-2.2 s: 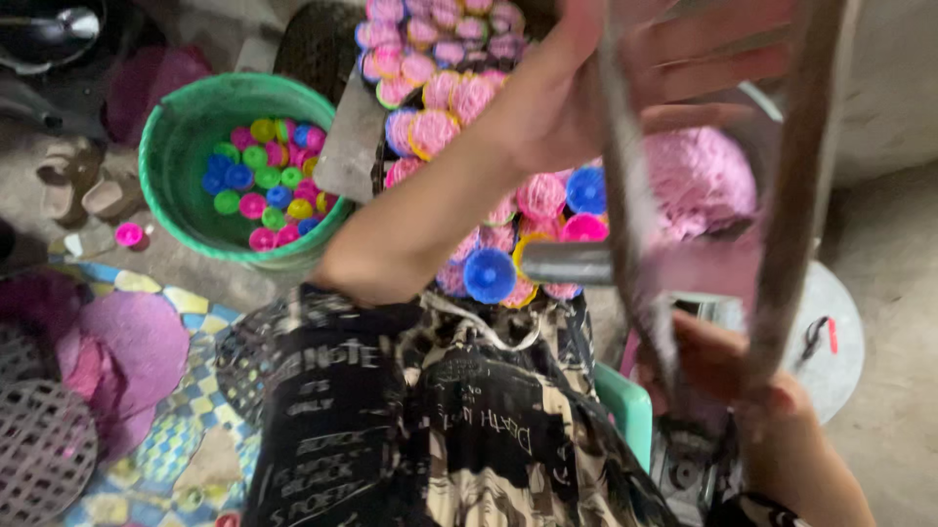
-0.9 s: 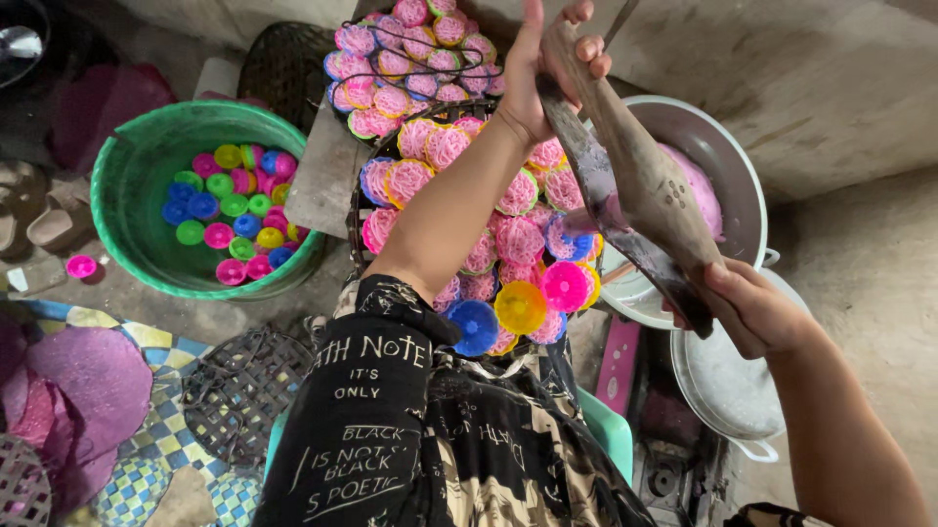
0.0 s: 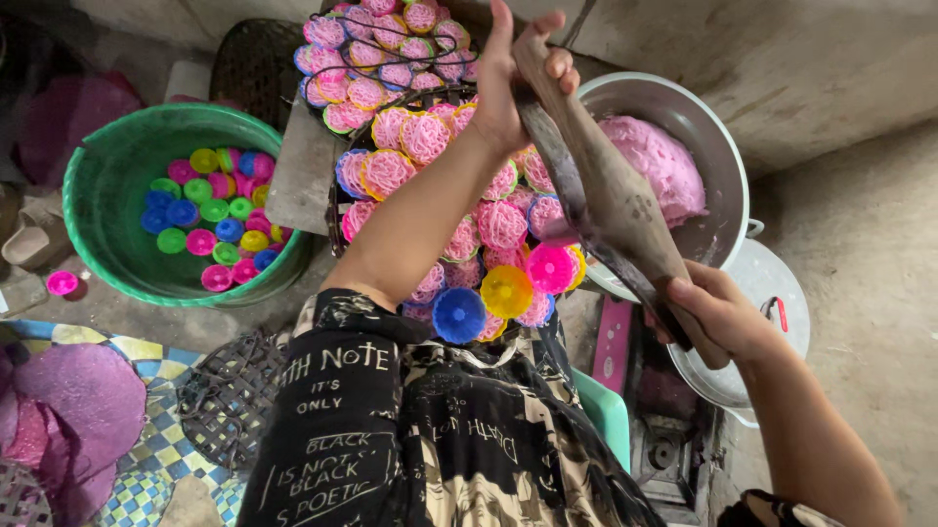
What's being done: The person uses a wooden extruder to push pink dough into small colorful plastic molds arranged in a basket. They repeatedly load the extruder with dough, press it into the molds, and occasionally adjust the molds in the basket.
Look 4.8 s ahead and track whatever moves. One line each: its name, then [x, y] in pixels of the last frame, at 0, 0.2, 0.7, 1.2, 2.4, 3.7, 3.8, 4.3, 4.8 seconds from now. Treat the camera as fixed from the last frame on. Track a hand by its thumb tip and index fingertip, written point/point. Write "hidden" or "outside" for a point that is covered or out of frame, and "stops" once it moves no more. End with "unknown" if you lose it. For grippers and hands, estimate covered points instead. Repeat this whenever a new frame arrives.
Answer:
wooden extruder handle with metal barrel: [583, 222] [603, 206] [614, 266] [592, 244] [637, 248] [550, 211] [504, 172] [396, 91] [368, 101]
wooden extruder handle with white plunger: [624, 208] [657, 203] [660, 253] [627, 234] [680, 252] [798, 264] [731, 216] [593, 158] [579, 167]
wooden spatula: [604, 254] [604, 254] [604, 254] [604, 254] [604, 254] [604, 254] [604, 254] [567, 261] [577, 255]
left hand: [489, 7]/[556, 26] outside [543, 33]/[628, 31] [521, 18]/[594, 26] [644, 92]/[686, 97] [588, 234]/[610, 198] [571, 191]/[583, 168] [448, 137]/[437, 100] [428, 151]/[420, 109]
right hand: [677, 282]/[650, 288] [724, 288]/[659, 302] [712, 303]/[665, 333] [679, 290]/[656, 322] [711, 328]/[656, 338] outside [811, 278]/[857, 250] [570, 231]/[579, 235] [644, 276]/[641, 256]

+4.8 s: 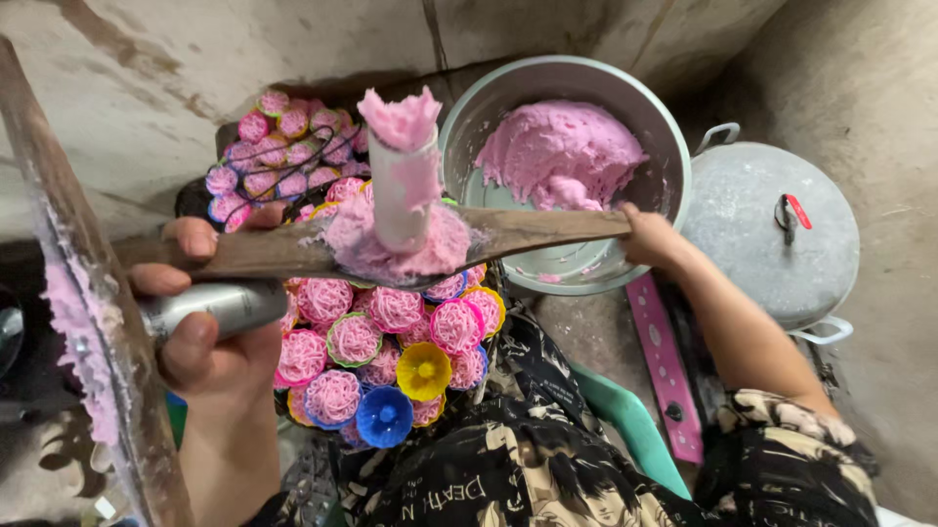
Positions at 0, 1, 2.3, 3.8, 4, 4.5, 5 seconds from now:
wooden extruder handle with metal barrel: [106, 329] [188, 316] [551, 220] [526, 172] [522, 177] [547, 184] [547, 174]
wooden extruder handle with white plunger: [399, 242] [468, 246] [535, 277] [535, 252] [552, 263] [545, 261] [543, 252]
wooden spatula: [557, 248] [571, 226] [749, 208] [846, 215] [734, 176] [796, 203] [837, 177]
left hand: [208, 327]/[184, 294] [289, 317]/[263, 273] [539, 233]/[532, 211] [533, 173]/[527, 157] [526, 154]/[540, 152] [543, 179]/[535, 160] [535, 168]/[530, 155]
right hand: [625, 243]/[614, 223] [594, 236]/[589, 231] [798, 207]/[744, 227] [779, 183]/[807, 172] [732, 163]/[755, 132] [771, 186]/[792, 154] [799, 152]/[825, 119]

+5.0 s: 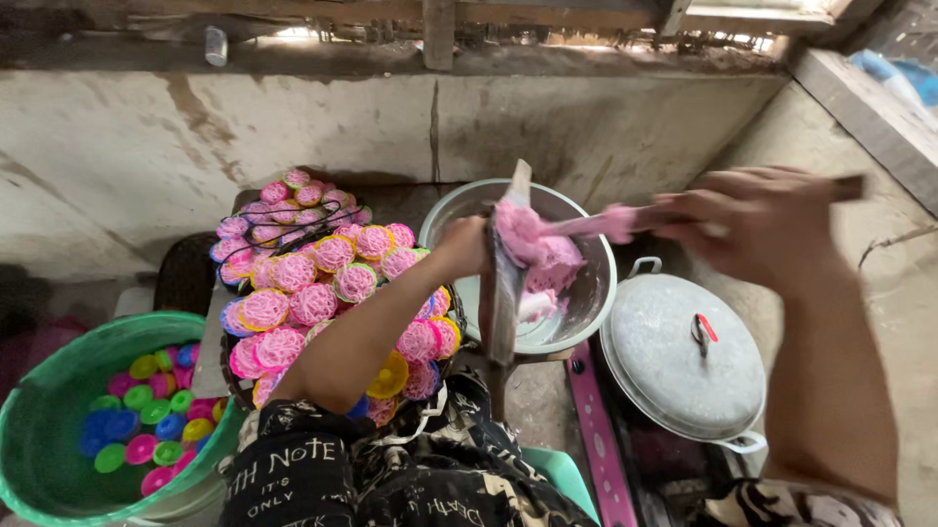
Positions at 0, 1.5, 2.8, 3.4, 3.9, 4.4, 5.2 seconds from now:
wooden extruder handle with metal barrel: [507, 256] [518, 258] [495, 227] [489, 222] [463, 207] [369, 211] [460, 305]
wooden extruder handle with white plunger: [498, 319] [491, 309] [500, 307] [501, 301] [488, 283] [502, 312] [521, 284]
wooden spatula: [660, 217] [618, 243] [584, 270] [571, 278] [601, 247] hidden hidden
left hand: [498, 249]/[495, 240] [505, 256]/[502, 242] [486, 221]/[484, 210] [484, 219]/[480, 214] [474, 214]/[475, 201] [428, 229]/[435, 194] [449, 333]/[439, 304]
right hand: [657, 224]/[669, 206] [617, 251]/[636, 244] [577, 277]/[588, 267] [576, 285]/[587, 271] [613, 274]/[617, 263] [569, 290]/[525, 284] [496, 385]/[528, 291]

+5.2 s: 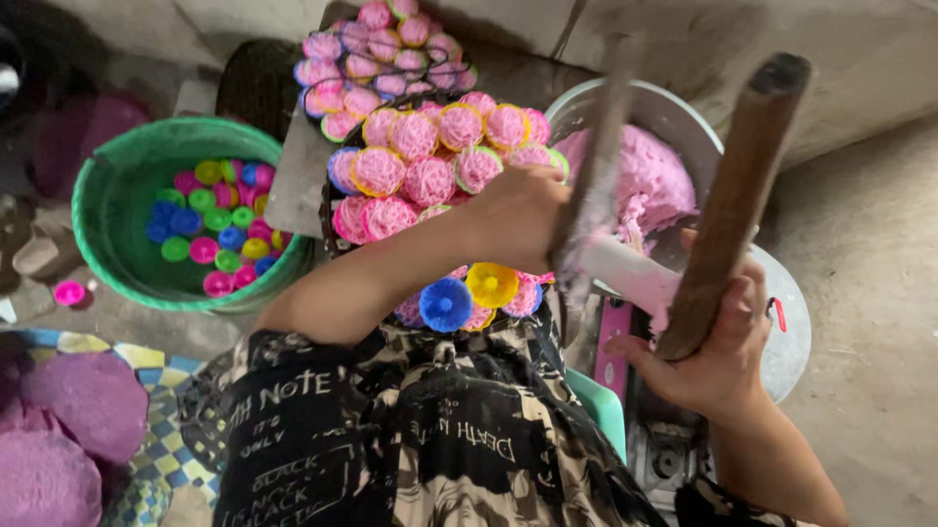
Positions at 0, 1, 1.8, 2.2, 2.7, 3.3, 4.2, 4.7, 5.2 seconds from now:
wooden extruder handle with metal barrel: [583, 234] [639, 321] [545, 264] [561, 278] [556, 274] [544, 287] [516, 285] [496, 283] [601, 275]
wooden extruder handle with white plunger: [711, 256] [771, 304] [612, 243] [619, 257] [606, 261] [613, 268] [554, 268] [535, 276] [638, 262]
left hand: [560, 259]/[560, 224] [624, 170]/[717, 59] [439, 56]/[483, 68] [462, 68]/[502, 93] [453, 60]/[490, 99] [405, 41]/[512, 53] [371, 80]/[443, 90] [342, 85]/[407, 105] [450, 242]/[453, 176]
right hand: [610, 338]/[752, 284] [833, 418]/[649, 359] [688, 338]/[633, 315] [692, 361]/[656, 343] [669, 360]/[646, 323] [707, 364]/[633, 373] [636, 330]/[614, 333] [607, 331]/[591, 323] [672, 376]/[625, 356]

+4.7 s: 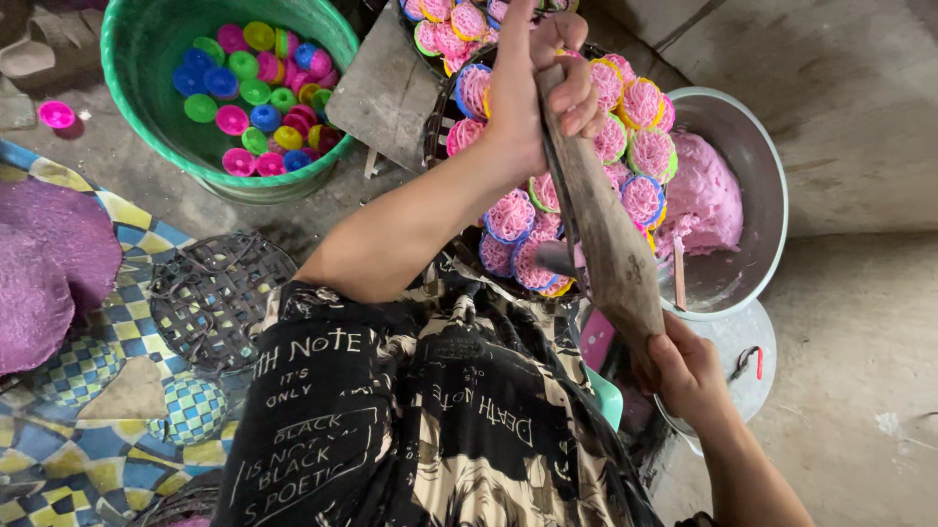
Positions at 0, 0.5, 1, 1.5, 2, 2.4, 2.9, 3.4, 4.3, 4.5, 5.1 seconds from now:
wooden extruder handle with metal barrel: [577, 258] [665, 281] [680, 302] [665, 297] [664, 292] [652, 296] [661, 349] [584, 371] [578, 363] [579, 356] [577, 346]
wooden extruder handle with white plunger: [621, 263] [707, 281] [717, 305] [704, 303] [702, 300] [687, 306] [690, 349] [606, 377] [596, 368] [598, 363] [595, 352]
left hand: outside/[575, 43] [583, 203]/[591, 136] [503, 305]/[497, 230] [495, 306]/[505, 229] [505, 320]/[527, 225] [519, 311]/[521, 221] [531, 316]/[551, 222] [552, 295]/[596, 210] [546, 279]/[581, 199] [513, 283]/[536, 208] [497, 308]/[525, 228]
right hand: [657, 336]/[633, 323] [711, 395]/[657, 363] [708, 409]/[662, 369] [691, 401]/[654, 368] [692, 397]/[649, 363] [680, 399]/[643, 368] [664, 444]/[645, 416] [602, 457]/[597, 435] [593, 445]/[590, 424] [594, 444]/[590, 427] [595, 424]/[584, 412]

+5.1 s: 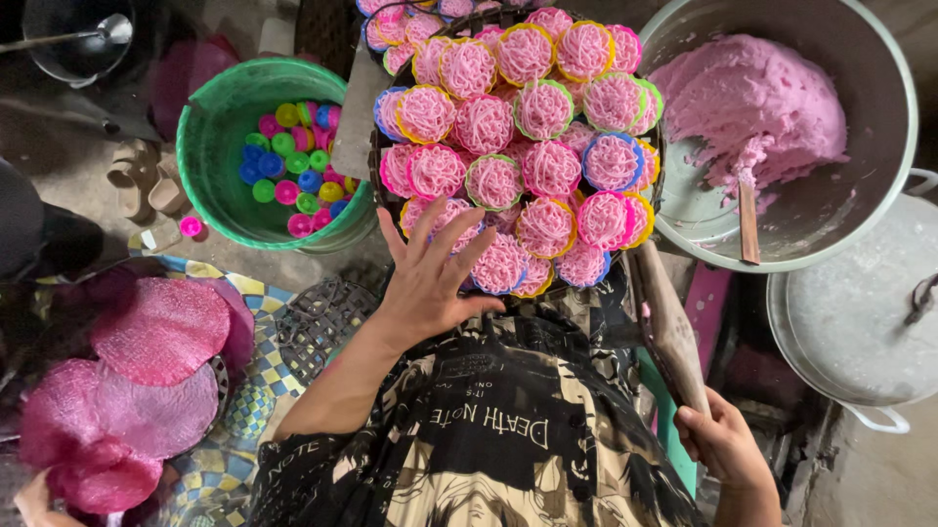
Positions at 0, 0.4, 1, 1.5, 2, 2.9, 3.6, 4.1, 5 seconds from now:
green plastic basin of molds: [276, 154] [276, 154] [283, 154] [275, 159] [207, 226] [248, 249] [256, 227] [242, 240] [231, 249]
small pink plastic mold: hidden hidden hidden hidden hidden [270, 208] [307, 185] [309, 194] [262, 160]
left hand: [502, 312]/[491, 230] [286, 164]/[221, 142] [310, 207]/[320, 212] [308, 205]/[309, 206] [244, 291]/[245, 284] [277, 416]/[268, 399] [323, 205]/[297, 179] [331, 204]/[318, 193] [281, 146]/[232, 140]
right hand: [685, 409]/[675, 396] [683, 361]/[669, 365] [668, 281]/[641, 287] [679, 290]/[659, 282] [690, 305]/[692, 289] [401, 307]/[395, 294] [413, 306]/[406, 289] [412, 315]/[408, 297] [414, 321]/[409, 298]

